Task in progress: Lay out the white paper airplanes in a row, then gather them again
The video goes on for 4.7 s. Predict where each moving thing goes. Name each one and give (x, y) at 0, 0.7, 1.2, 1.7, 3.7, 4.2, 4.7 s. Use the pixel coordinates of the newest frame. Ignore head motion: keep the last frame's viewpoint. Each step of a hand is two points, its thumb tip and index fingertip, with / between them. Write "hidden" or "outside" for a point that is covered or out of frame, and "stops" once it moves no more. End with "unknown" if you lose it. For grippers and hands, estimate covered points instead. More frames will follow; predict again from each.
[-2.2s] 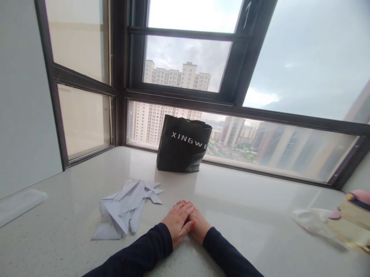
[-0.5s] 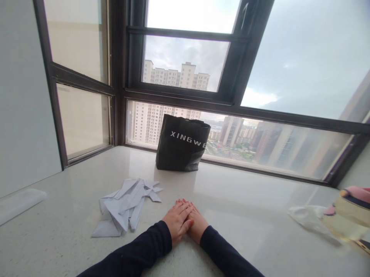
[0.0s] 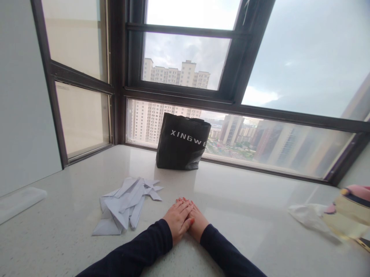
slim white paper airplane: hidden hidden hidden hidden (194, 189) (196, 189) (201, 190)
pointed white paper airplane: (118, 212) (118, 212) (118, 212) (118, 212) (112, 202) (120, 198) (192, 194)
right hand: (181, 219)/(175, 205) (181, 218)/(175, 204) (180, 218)/(175, 205) (180, 214)/(175, 203) (206, 188)/(214, 182) (209, 187)/(208, 184) (207, 195)/(206, 196)

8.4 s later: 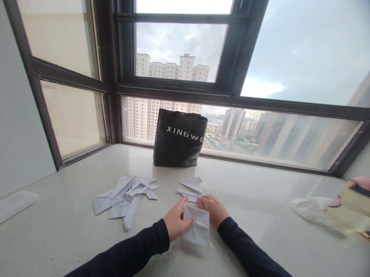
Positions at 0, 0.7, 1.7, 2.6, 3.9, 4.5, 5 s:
square folded white paper airplane: (196, 225) (196, 218) (195, 217) (195, 217) hidden hidden hidden
square folded white paper airplane: (105, 202) (105, 202) (106, 198) (193, 206) (196, 218) stops
pointed white paper airplane: (120, 186) (120, 186) (120, 186) (120, 186) (120, 186) (120, 186) (122, 179)
left hand: (194, 223)/(192, 200) (215, 252)/(204, 221) (98, 207)/(108, 199) (182, 202)/(191, 191) (194, 237)/(193, 208) (192, 222)/(193, 210) (117, 186)/(122, 184)
right hand: (198, 202)/(196, 204) (200, 201)/(197, 204) (199, 200)/(197, 205) (203, 194)/(199, 198) (198, 208)/(197, 205) (198, 210)/(199, 211) (197, 212)/(197, 213)

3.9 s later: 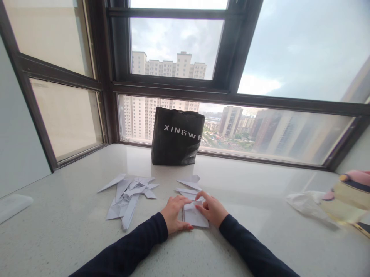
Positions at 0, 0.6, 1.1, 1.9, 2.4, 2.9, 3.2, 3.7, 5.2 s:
pointed white paper airplane: (113, 182) (113, 182) (119, 179) (190, 173) (192, 181) (193, 184) (190, 182) (190, 182) hidden
pointed white paper airplane: (123, 189) (123, 189) (123, 189) (123, 189) (123, 189) (123, 189) (123, 189) (128, 182) (191, 180)
left hand: (194, 233)/(192, 205) (191, 219)/(192, 208) (115, 186)/(120, 184) (187, 175)/(191, 169) (192, 188)/(193, 183) (193, 186)/(194, 183) (183, 173)/(184, 164) (132, 186)/(131, 182) (190, 187)/(190, 175)
right hand: (197, 205)/(196, 202) (197, 207)/(198, 208) (196, 209)/(197, 210) stops

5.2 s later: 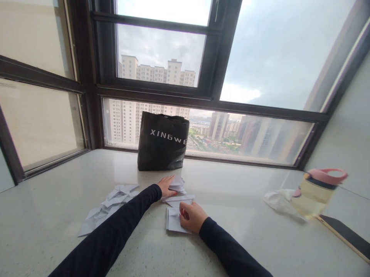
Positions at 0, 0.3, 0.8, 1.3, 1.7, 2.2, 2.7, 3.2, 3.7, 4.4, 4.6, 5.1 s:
winged white paper airplane: (125, 189) (125, 189) (125, 189) (125, 191) (129, 170) (182, 210) (185, 252) (186, 256) (185, 251) stops
pointed white paper airplane: hidden hidden hidden hidden (121, 191) (121, 191) (121, 191) (121, 191) (121, 191) (126, 189) (128, 188) (127, 174)
left hand: (176, 192)/(176, 179) (178, 187)/(178, 182) (164, 191)/(172, 181) (128, 182)/(129, 177) (133, 167)/(132, 164) (179, 216)/(169, 219) (170, 207)/(170, 213) (178, 236)/(179, 227) (168, 211)/(171, 202) (136, 191)/(138, 185) (128, 190)/(126, 185) (125, 173)/(129, 174)
right hand: (184, 218)/(181, 217) (184, 218)/(181, 217) (184, 218)/(182, 217) (186, 217)/(186, 217) (185, 204)/(188, 209) (184, 224)/(182, 219) (189, 251)/(194, 246) (193, 250)/(193, 228) (195, 213)/(190, 203) (196, 214)/(188, 202) (196, 213)/(188, 200) (200, 207)/(197, 194)

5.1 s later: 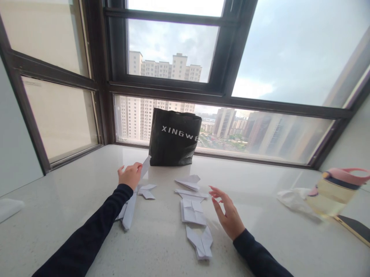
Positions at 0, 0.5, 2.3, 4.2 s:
pointed white paper airplane: (143, 168) (193, 191) (190, 182) (190, 182)
long narrow white paper airplane: (129, 212) (129, 212) (129, 212) (156, 173)
left hand: (140, 167)/(143, 168) (188, 185)/(193, 189) (142, 189)/(138, 185) (154, 159)/(146, 152)
right hand: (214, 201)/(210, 189) (207, 191)/(206, 180) (204, 191)/(207, 188) (202, 188)/(200, 187)

